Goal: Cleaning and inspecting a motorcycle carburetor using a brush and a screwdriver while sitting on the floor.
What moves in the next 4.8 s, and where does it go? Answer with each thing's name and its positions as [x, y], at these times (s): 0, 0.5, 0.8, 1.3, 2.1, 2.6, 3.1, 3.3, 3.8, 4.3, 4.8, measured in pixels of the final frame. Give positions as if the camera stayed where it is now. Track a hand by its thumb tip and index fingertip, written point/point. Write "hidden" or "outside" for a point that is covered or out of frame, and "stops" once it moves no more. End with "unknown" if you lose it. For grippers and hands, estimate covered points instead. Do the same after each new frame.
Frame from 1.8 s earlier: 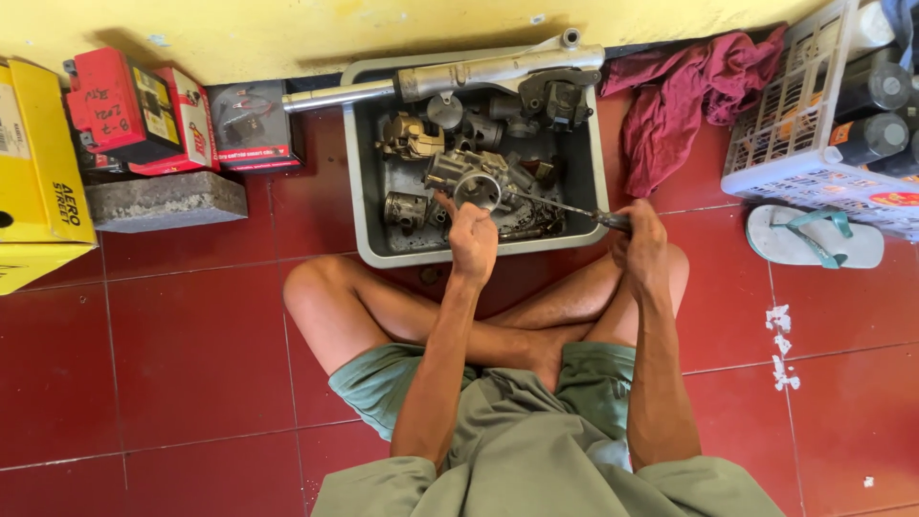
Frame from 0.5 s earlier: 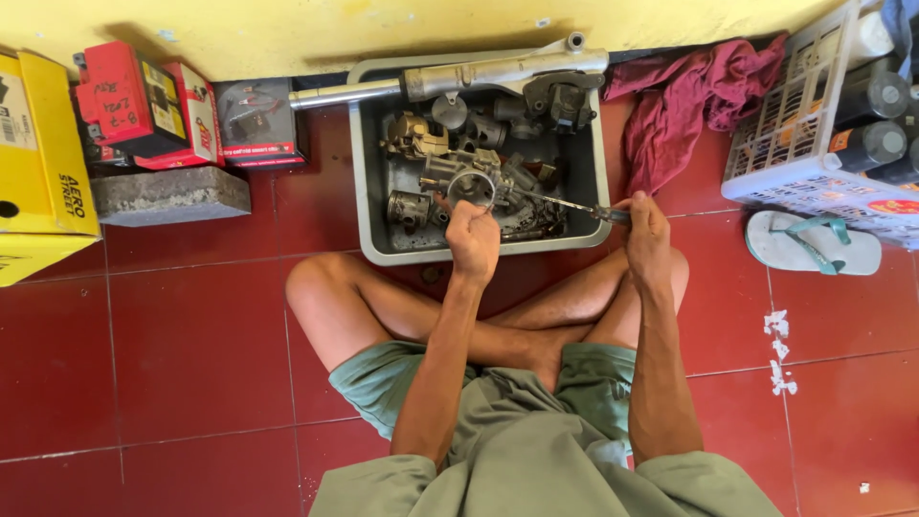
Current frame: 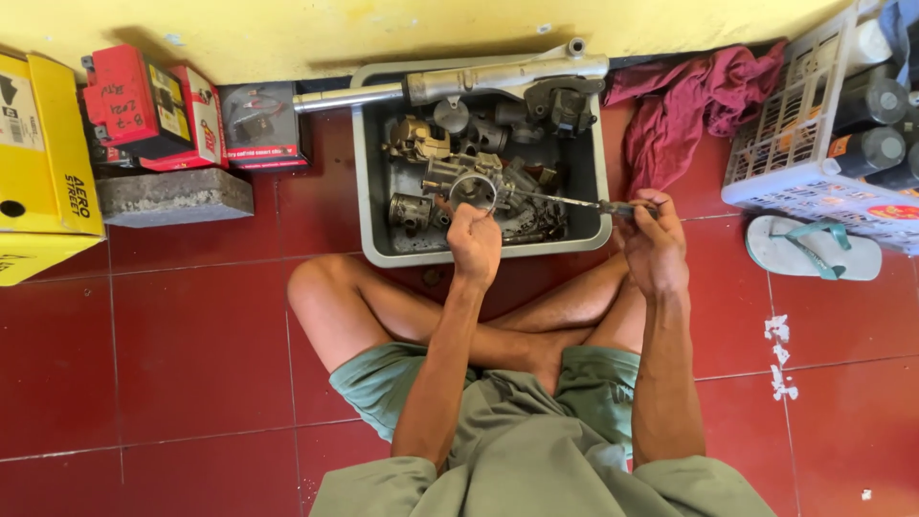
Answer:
grey metal carburetor body: [465, 182] [460, 184] [458, 186] [448, 184] [438, 178] [439, 183] [446, 178] [453, 177] [465, 183] [437, 191] [432, 192]
black-handled screwdriver: [592, 204] [589, 205] [583, 213] [580, 206] [570, 207] [572, 208] [575, 209] [575, 213] [582, 211] [571, 195] [562, 192]
left hand: [490, 212]/[468, 170] [465, 182]/[455, 169] [460, 187]/[466, 187] [447, 181]/[455, 183] [439, 180]/[447, 173] [440, 182]/[450, 171] [444, 177]/[455, 170] [452, 180]/[461, 174] [461, 184]/[470, 175] [437, 185]/[446, 174] [425, 182]/[438, 171]
right hand: [640, 210]/[645, 192] [644, 206]/[639, 194] [640, 205]/[641, 194] [617, 211]/[627, 196] [624, 203]/[623, 212] [635, 202]/[621, 199] [621, 215]/[617, 204] [620, 214]/[612, 218] [632, 209]/[632, 210] [626, 191]/[628, 183] [617, 191]/[623, 176]

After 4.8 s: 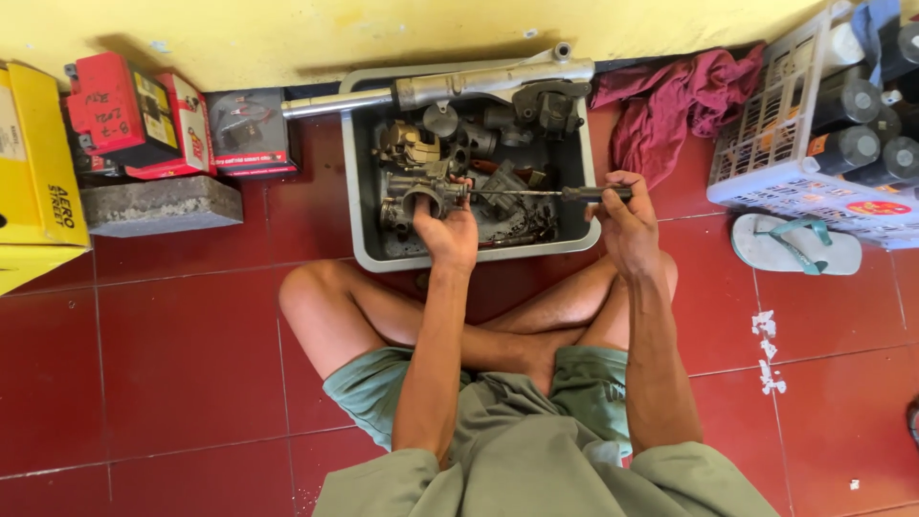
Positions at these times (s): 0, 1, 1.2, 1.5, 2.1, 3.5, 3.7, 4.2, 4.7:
grey metal carburetor body: [425, 194] [432, 191] [428, 191] [428, 187] [426, 186] [422, 182] [418, 179] [420, 177] [412, 175]
black-handled screwdriver: [554, 192] [559, 192] [554, 195] [553, 192] [557, 193] [554, 202] [549, 207] [543, 213] [545, 235]
left hand: [419, 184]/[431, 174] [423, 184]/[436, 175] [419, 183]/[433, 175] [417, 177]/[431, 168] [419, 181]/[434, 168] [413, 177]/[429, 168] [407, 174]/[423, 167] [410, 175]/[428, 168] [390, 171]/[428, 156]
right hand: [608, 191]/[613, 176] [627, 175]/[619, 161] [615, 184]/[613, 184] [610, 190]/[593, 189] [611, 191]/[616, 174] [604, 199]/[609, 177] [588, 214]/[591, 206] [557, 227]/[571, 215] [551, 252]/[557, 239]

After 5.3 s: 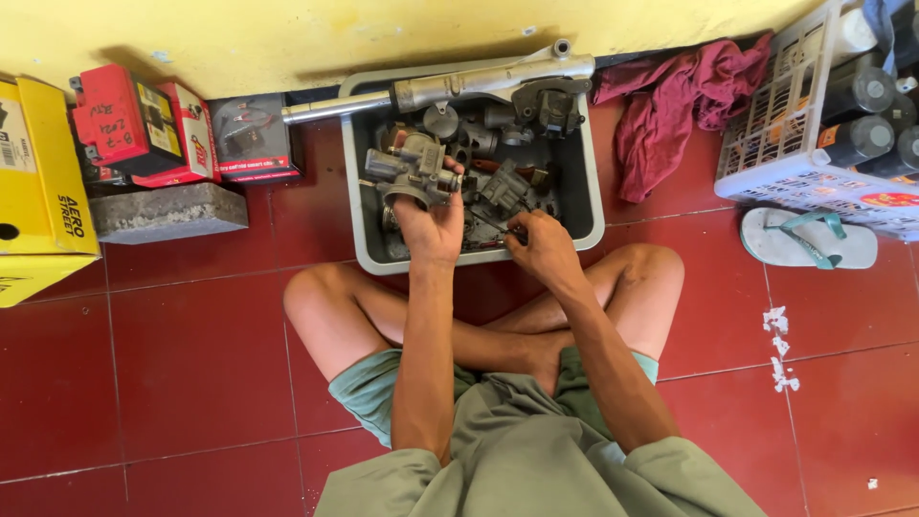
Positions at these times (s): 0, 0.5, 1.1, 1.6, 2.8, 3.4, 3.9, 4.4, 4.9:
grey metal carburetor body: [411, 169] [509, 184] [454, 187] [434, 170] [410, 174] [398, 173] stops
black-handled screwdriver: [501, 228] [554, 228] [539, 221] [531, 217] [551, 218] [546, 189] [543, 191] [541, 191] [543, 199]
left hand: [400, 160]/[405, 137] [507, 188]/[497, 137] [479, 200]/[461, 178] [410, 167]/[450, 133] [395, 171]/[423, 146] [386, 169]/[414, 151] stops
right hand: [510, 241]/[510, 230] [541, 177]/[510, 170] [537, 165]/[510, 146] [527, 223]/[540, 221] [586, 229]/[578, 217] [605, 193]/[607, 185] [589, 206]/[594, 193] [588, 205]/[594, 179] [585, 212]/[584, 199]

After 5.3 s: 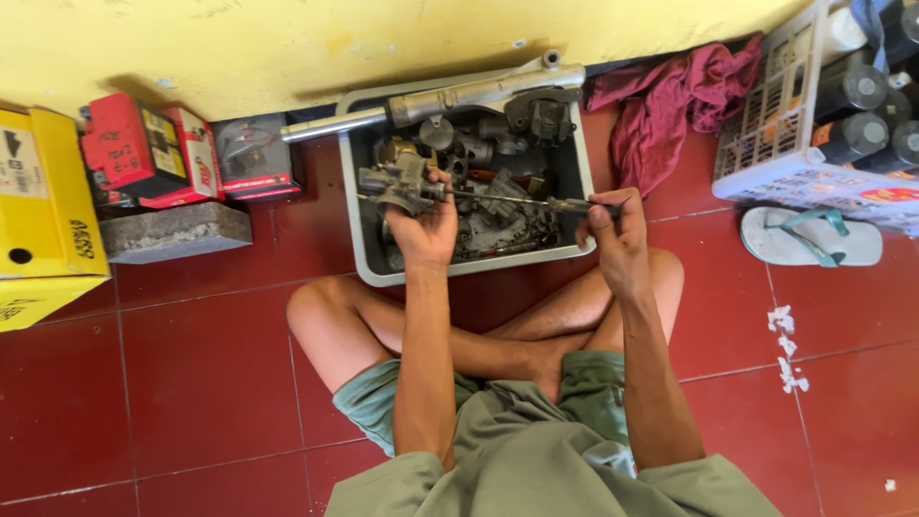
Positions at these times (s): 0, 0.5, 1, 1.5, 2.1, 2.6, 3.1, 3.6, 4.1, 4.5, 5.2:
grey metal carburetor body: [401, 182] [399, 182] [411, 176] [383, 162] [425, 170] [425, 164] [447, 173] [460, 165] [458, 168] [464, 176] [463, 182]
black-handled screwdriver: [540, 203] [525, 216] [533, 223] [540, 247] [502, 267] [528, 249] [538, 244] [519, 189] [525, 200] [521, 175] [515, 173]
left hand: [380, 183]/[410, 166] [377, 176]/[391, 151] [400, 165]/[409, 154] [370, 163]/[395, 135] [419, 166]/[378, 153] [432, 194]/[383, 154] [436, 181]/[404, 152] [444, 176]/[425, 147] [438, 174]/[432, 150] [445, 179]/[437, 158] [447, 185]/[435, 164]
right hand: [597, 205]/[597, 201] [582, 208]/[574, 211] [563, 226]/[560, 226] [549, 233]/[540, 223] [487, 268]/[489, 287] [539, 290]/[538, 264] [544, 264]/[549, 246] [522, 199]/[527, 184] [526, 212]/[542, 196] [523, 172]/[541, 152] [506, 169]/[528, 153]

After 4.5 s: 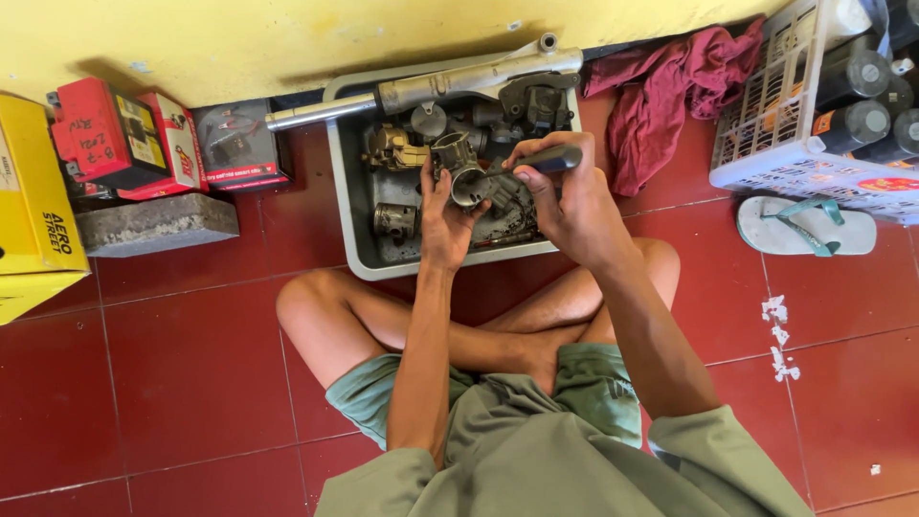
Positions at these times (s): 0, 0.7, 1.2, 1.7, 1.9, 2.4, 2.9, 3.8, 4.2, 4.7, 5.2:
grey metal carburetor body: [459, 168] [459, 174] [459, 173] [416, 151] [421, 155] [421, 169] [448, 168] [467, 178] [434, 170] [420, 176] [414, 175]
black-handled screwdriver: [520, 167] [513, 165] [491, 153] [543, 190] [553, 214] [579, 183] [529, 263] [522, 287] [545, 272] [538, 257] [523, 251]
left hand: [440, 171]/[432, 149] [443, 177]/[430, 155] [447, 179]/[432, 156] [383, 159]/[432, 137] [383, 160]/[434, 135] [418, 154]/[389, 140] [455, 171]/[424, 163] [473, 165]/[471, 138] [420, 166]/[446, 148] [399, 160]/[437, 145] [394, 160]/[428, 144]
right hand: [522, 164]/[541, 143] [504, 161]/[527, 144] [476, 149]/[498, 144] [540, 162]/[535, 178] [548, 164]/[543, 202] [609, 201]/[606, 192] [531, 262]/[527, 243] [531, 285]/[525, 271] [551, 287]/[545, 281] [547, 276]/[557, 260] [533, 272]/[540, 260]

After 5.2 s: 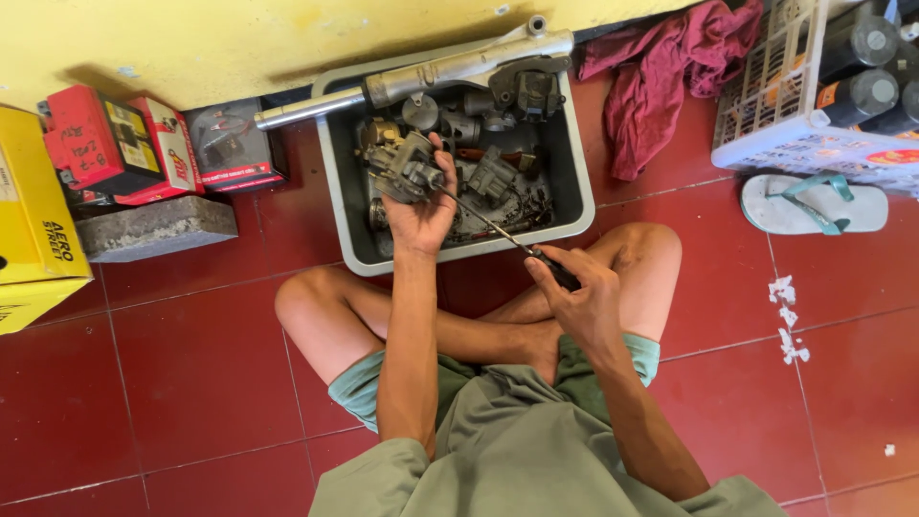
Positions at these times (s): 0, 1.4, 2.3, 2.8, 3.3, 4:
grey metal carburetor body: [406, 169] [403, 148] [402, 144] [396, 154] [404, 142] [450, 148]
black-handled screwdriver: [517, 243] [498, 206] [494, 189] [487, 196] [503, 185] [511, 263]
left hand: [385, 155]/[419, 137] [393, 133]/[395, 110] [390, 142]/[403, 126] [380, 146]/[378, 120] [393, 138]/[399, 115] [446, 145]/[419, 111]
right hand: [527, 263]/[535, 252] [503, 220]/[503, 205] [484, 191]/[488, 188] [477, 199]/[481, 192] [494, 181]/[490, 180] [489, 188]/[475, 206]

